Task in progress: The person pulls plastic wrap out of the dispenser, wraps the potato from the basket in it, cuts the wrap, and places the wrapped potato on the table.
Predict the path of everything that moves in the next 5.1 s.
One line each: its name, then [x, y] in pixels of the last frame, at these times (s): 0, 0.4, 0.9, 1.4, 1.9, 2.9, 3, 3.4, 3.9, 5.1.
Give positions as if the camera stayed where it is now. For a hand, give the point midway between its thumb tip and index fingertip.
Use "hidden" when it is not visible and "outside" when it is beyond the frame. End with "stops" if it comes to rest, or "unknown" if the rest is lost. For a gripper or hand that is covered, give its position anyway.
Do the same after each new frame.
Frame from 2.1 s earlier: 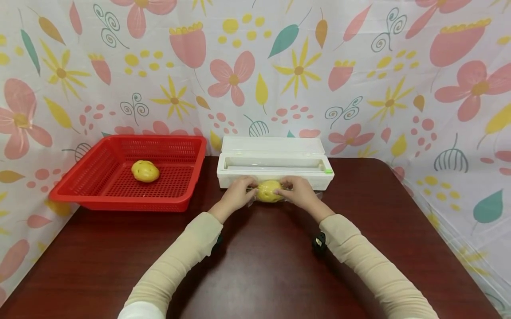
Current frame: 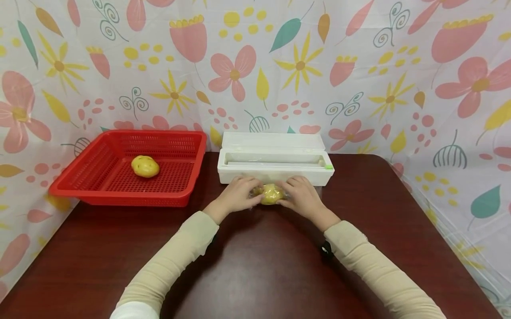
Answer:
yellow potato: [271, 193] [268, 196] [270, 197] [270, 200] [272, 201] [272, 203] [273, 204] [274, 206] [274, 210] [275, 213]
clear plastic wrap sheet: [271, 192] [268, 196] [270, 197] [273, 198] [278, 200] [285, 202] [286, 202] [289, 203] [290, 206] [292, 209]
left hand: [271, 193] [265, 179] [284, 186] [282, 191] [281, 196] [280, 200] [280, 201] [281, 203] [281, 207] [283, 211]
right hand: [285, 194] [286, 197] [287, 198] [289, 201] [291, 205] [329, 190] [327, 192] [324, 199] stops

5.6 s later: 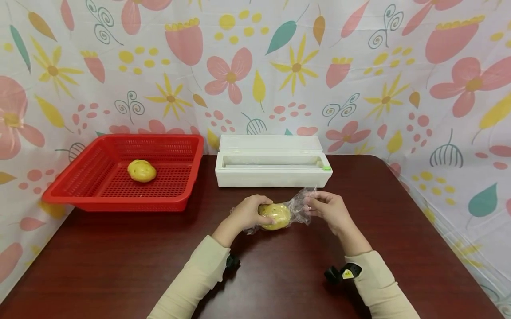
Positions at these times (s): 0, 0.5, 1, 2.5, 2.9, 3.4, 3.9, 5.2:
clear plastic wrap sheet: [287, 212] [280, 215] [276, 216] [276, 219] [275, 221] [269, 219] stops
left hand: [282, 213] [284, 214] [285, 216] [285, 214] [281, 210] [263, 200] [267, 206] [266, 197]
right hand: [313, 199] [302, 202] [293, 208] [286, 219] [283, 222] stops

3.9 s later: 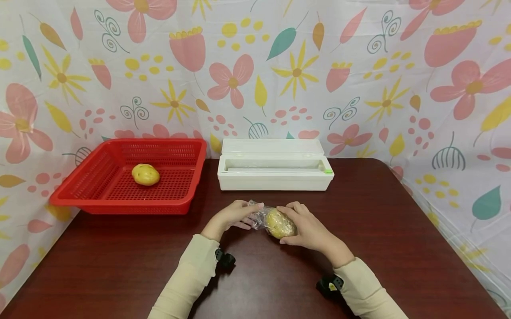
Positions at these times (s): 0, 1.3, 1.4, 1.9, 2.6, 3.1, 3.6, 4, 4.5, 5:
clear plastic wrap sheet: [273, 221] [274, 219] [274, 220] [278, 224] stops
left hand: [268, 209] [267, 200] [270, 200] [282, 207] [278, 210] [288, 217] stops

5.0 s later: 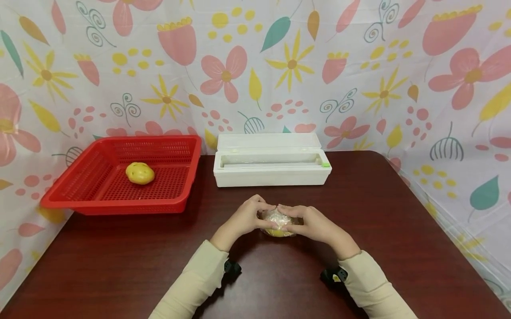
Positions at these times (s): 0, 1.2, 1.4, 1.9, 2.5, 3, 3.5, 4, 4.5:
yellow potato: [278, 223] [279, 226] [279, 226] [282, 218] [299, 206] [303, 204] [310, 203] [317, 202] [325, 201]
clear plastic wrap sheet: [278, 221] [279, 223] [279, 223] [282, 215] [298, 205] [302, 202] [309, 201] [317, 200] [325, 200]
left hand: [285, 217] [286, 222] [286, 221] [279, 214] [267, 200] [262, 194] [255, 184] [244, 167] [241, 161]
right hand: [289, 219] [289, 225] [289, 225] [293, 218] [310, 206] [315, 204] [321, 203] [329, 203] [337, 202]

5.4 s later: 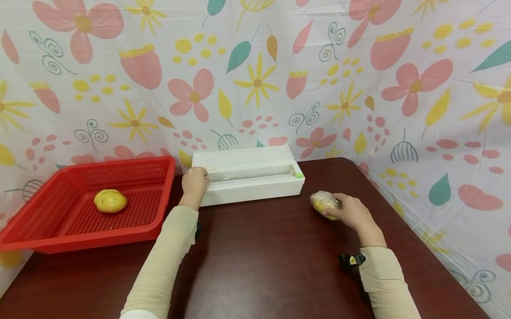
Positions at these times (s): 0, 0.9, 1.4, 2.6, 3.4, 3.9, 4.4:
yellow potato: [325, 204] [342, 204] [345, 202] [363, 197] stops
clear plastic wrap sheet: [324, 202] [342, 202] [344, 200] [364, 198] stops
right hand: [336, 203] [352, 202] [352, 194] [287, 170] [273, 174] stops

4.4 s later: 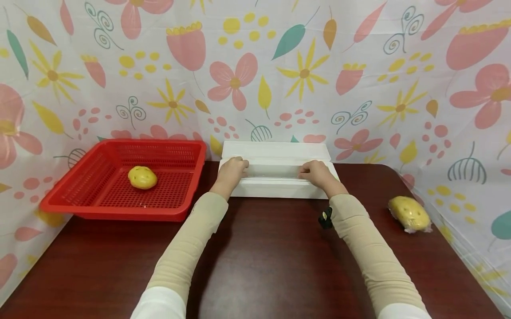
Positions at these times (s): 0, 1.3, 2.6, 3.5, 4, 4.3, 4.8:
left hand: [255, 172] [257, 177] [238, 174] [241, 157] [238, 156] [240, 156] [239, 151]
right hand: [307, 176] [310, 175] [330, 172] [329, 166] [332, 161] [335, 163] [341, 160]

